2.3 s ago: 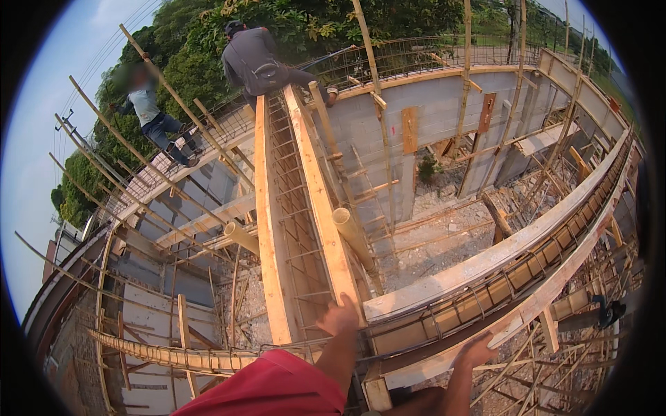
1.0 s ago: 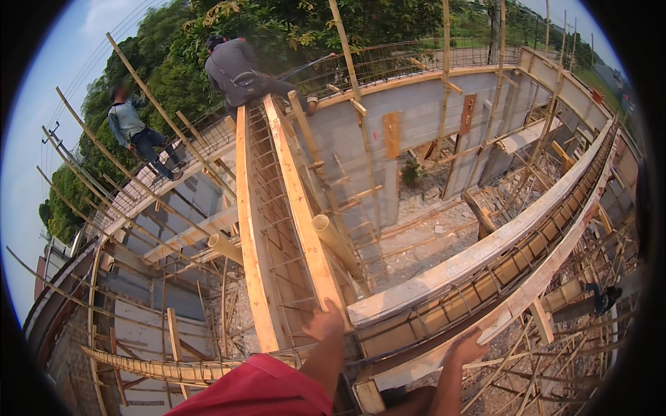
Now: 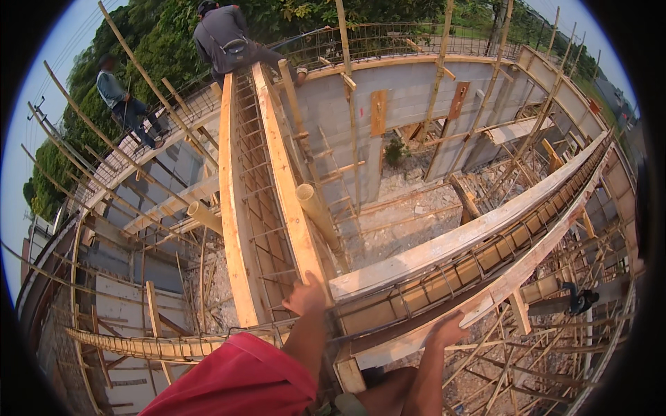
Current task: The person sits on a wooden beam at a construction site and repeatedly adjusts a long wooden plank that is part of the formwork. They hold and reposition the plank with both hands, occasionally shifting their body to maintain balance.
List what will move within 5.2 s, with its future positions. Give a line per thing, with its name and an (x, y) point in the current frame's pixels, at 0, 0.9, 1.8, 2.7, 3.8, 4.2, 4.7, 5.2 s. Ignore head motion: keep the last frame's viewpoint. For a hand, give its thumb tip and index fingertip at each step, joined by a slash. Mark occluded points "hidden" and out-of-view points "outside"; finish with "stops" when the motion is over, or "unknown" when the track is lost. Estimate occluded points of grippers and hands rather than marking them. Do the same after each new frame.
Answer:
left hand: (307, 273)/(304, 286) (308, 275)/(302, 288) (298, 263)/(288, 282) (298, 262)/(289, 281) (298, 263)/(288, 282) (298, 265)/(287, 284) (302, 268)/(292, 285) (305, 272)/(296, 285)

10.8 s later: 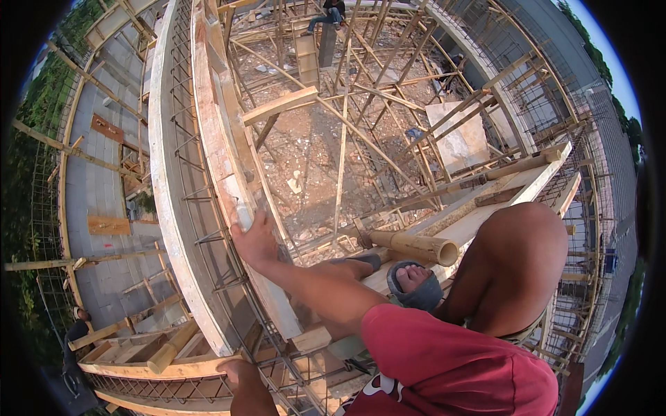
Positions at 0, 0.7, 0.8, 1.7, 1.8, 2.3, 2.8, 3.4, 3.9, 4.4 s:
left hand: (213, 368)/(236, 368) (214, 368)/(235, 370) (213, 366)/(234, 369) (213, 351)/(230, 351) (211, 347)/(227, 347) (209, 338)/(226, 338) (208, 337)/(226, 337) (208, 337)/(225, 338) (209, 344)/(227, 344) (215, 361)/(234, 359)

